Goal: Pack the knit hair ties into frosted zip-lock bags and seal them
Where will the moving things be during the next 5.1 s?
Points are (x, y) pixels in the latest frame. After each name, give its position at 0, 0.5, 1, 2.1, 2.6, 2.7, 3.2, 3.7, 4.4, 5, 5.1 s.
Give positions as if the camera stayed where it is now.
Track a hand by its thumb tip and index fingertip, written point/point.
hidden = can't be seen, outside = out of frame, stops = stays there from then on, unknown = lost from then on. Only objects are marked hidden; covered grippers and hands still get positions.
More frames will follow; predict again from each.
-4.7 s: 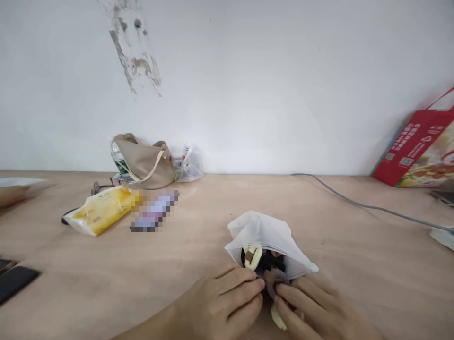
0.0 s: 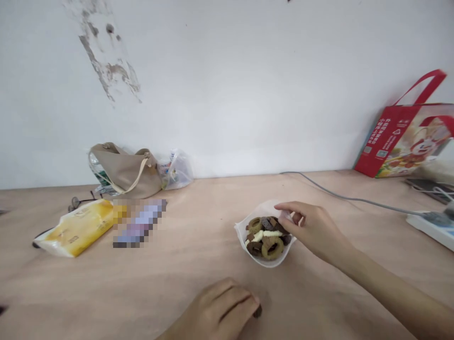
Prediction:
frosted zip-lock bag: (267, 234) (268, 240) (268, 240) (271, 283) (226, 278) (226, 277) (239, 267) (270, 253) (250, 248) (264, 249) (247, 264)
bunch of knit hair ties: (267, 238) (269, 243) (266, 241) (255, 279) hidden hidden hidden (273, 245) (257, 251) (267, 245) (265, 247)
left hand: (251, 317)/(262, 307) (245, 251)/(245, 233) (231, 232)/(237, 236) (254, 254)/(260, 249) (275, 272)/(270, 282) (273, 270)/(268, 285) (282, 302)/(279, 330) (255, 265)/(267, 278) (216, 218)/(214, 220) (231, 233)/(223, 229) (237, 242)/(231, 243)
right hand: (283, 215)/(274, 209) (287, 233)/(279, 219) (291, 252)/(277, 222) (285, 251)/(281, 251) (285, 285)/(280, 293) (282, 292)/(278, 295) (289, 279)/(280, 251) (291, 266)/(276, 278) (289, 259)/(286, 260) (289, 235)/(282, 226) (254, 253)/(250, 248)

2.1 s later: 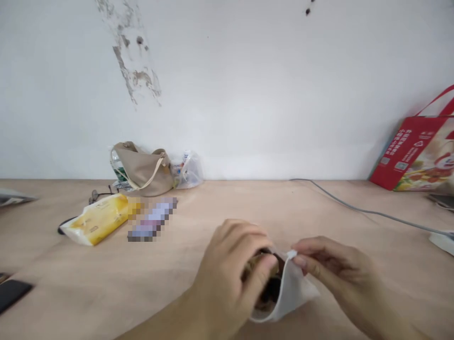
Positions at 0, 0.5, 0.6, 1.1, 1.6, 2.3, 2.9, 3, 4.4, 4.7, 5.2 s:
frosted zip-lock bag: (282, 287) (238, 277) (237, 276) (252, 268) (282, 257) (260, 251) (276, 253) (260, 265) (260, 278) (280, 283) (263, 278)
bunch of knit hair ties: (267, 281) hidden hidden hidden (285, 250) (267, 255) (279, 249) (277, 251) (260, 270) (281, 273) (265, 269)
left hand: (267, 256)/(273, 252) (288, 275)/(282, 285) (286, 274)/(280, 288) (296, 305)/(291, 333) (268, 267)/(279, 281) (228, 219)/(226, 220) (243, 234)/(236, 230) (249, 244)/(244, 243) (292, 298)/(288, 328) (273, 271)/(279, 252) (266, 268)/(264, 240)
right hand: (296, 256)/(292, 257) (297, 290)/(292, 298) (294, 297)/(290, 299) (301, 285)/(292, 256) (302, 272)/(287, 283) (299, 266)/(296, 267) (301, 242)/(294, 231) (267, 255)/(262, 250) (291, 244)/(283, 248) (294, 251)/(275, 229) (260, 284)/(264, 242)

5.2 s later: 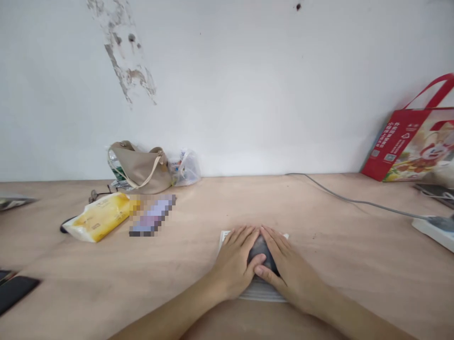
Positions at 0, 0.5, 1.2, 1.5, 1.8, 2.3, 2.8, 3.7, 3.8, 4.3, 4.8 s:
frosted zip-lock bag: (258, 264) (259, 264) (257, 269) (257, 269) (262, 268) (252, 264) (254, 260) (261, 259) (259, 261) (262, 253) (260, 266)
bunch of knit hair ties: (260, 257) (259, 262) (257, 270) (257, 269) (261, 264) (252, 258) (254, 254) (259, 253) (257, 257) (260, 255) (261, 281)
left hand: (261, 256)/(259, 231) (263, 285)/(261, 236) (248, 316)/(247, 238) (249, 316)/(246, 238) unknown
right hand: (255, 270)/(260, 233) (255, 291)/(261, 234) (263, 302)/(266, 238) (263, 299)/(265, 239) (277, 270)/(276, 237) (297, 270)/(290, 256) unknown

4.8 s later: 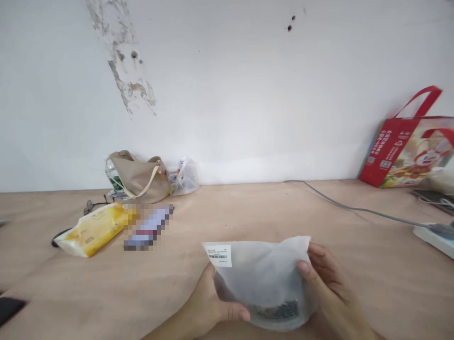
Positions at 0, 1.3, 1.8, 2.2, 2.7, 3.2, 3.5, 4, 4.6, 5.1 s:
frosted zip-lock bag: (261, 281) (269, 221) (272, 217) (256, 225) (257, 225) (259, 248) (259, 237) (264, 221) (260, 228) (272, 227)
left hand: (248, 317)/(237, 255) (242, 275)/(233, 236) (238, 252)/(220, 222) (237, 235)/(230, 219) (229, 228)/(225, 224) (226, 258)/(224, 249) (235, 251)/(249, 259) (244, 253)/(263, 251) (247, 257)/(255, 266) (244, 222)/(259, 224)
right hand: (300, 262)/(295, 250) (319, 218)/(318, 222) (302, 214)/(298, 214) (280, 220)/(279, 218) (279, 220)/(279, 214) (286, 240)/(280, 232) (282, 229)/(277, 222) (288, 228)/(285, 218) (290, 226)/(288, 217) (266, 261)/(251, 249)

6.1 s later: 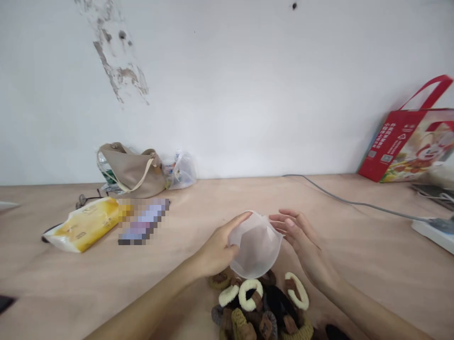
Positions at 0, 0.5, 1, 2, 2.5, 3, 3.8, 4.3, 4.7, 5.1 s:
cream knit hair tie: (297, 290) (297, 290) (297, 290) (256, 252) (249, 233) stops
olive-brown knit hair tie: (220, 279) (220, 279) (220, 279) (227, 257) (259, 236) stops
cream knit hair tie: (250, 295) (250, 295) (250, 295) (250, 295) (250, 295) (250, 295) (249, 297) (259, 261) (255, 250) (255, 250)
cream knit hair tie: (228, 295) (228, 295) (228, 295) (228, 295) (228, 295) (228, 295) (228, 305) (232, 302) (249, 257) (247, 260)
olive knit hair tie: (298, 331) (298, 331) (298, 331) hidden hidden (278, 288) (252, 243) (252, 243) hidden hidden
left hand: (231, 252)/(251, 214) (238, 249)/(253, 229) (215, 252)/(228, 252) (213, 275)/(231, 275) outside outside (234, 313)/(246, 306) (230, 310)/(249, 310) (235, 281)/(245, 274) outside
right hand: (288, 218)/(280, 214) (281, 221)/(272, 219) (307, 265)/(297, 250) (283, 289)/(261, 280) unknown

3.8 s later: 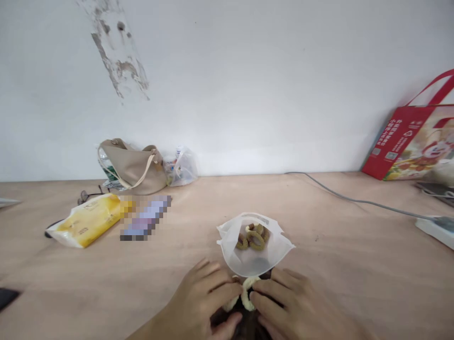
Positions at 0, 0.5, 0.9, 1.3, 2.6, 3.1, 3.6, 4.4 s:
cream knit hair tie: (251, 293) (262, 258) (258, 246) stops
cream knit hair tie: (231, 300) (235, 297) (253, 253) (251, 256) stops
olive knit hair tie: hidden hidden hidden hidden (262, 321) (252, 232) (252, 232) hidden
grey knit hair tie: hidden hidden hidden hidden (236, 321) (244, 252) (254, 259) (254, 259)
black knit hair tie: hidden (247, 296) (247, 296) (247, 296) (247, 296) (247, 296) (248, 294) (255, 233)
left hand: (237, 308)/(249, 301) (233, 305)/(251, 305) (238, 277)/(248, 270) outside (230, 329)/(248, 314) (230, 269)/(239, 261) (251, 305)/(261, 305) (236, 305)/(251, 304)
right hand: (254, 308)/(255, 308) (290, 309)/(266, 297) (271, 328)/outside outside (271, 326)/(260, 324) unknown

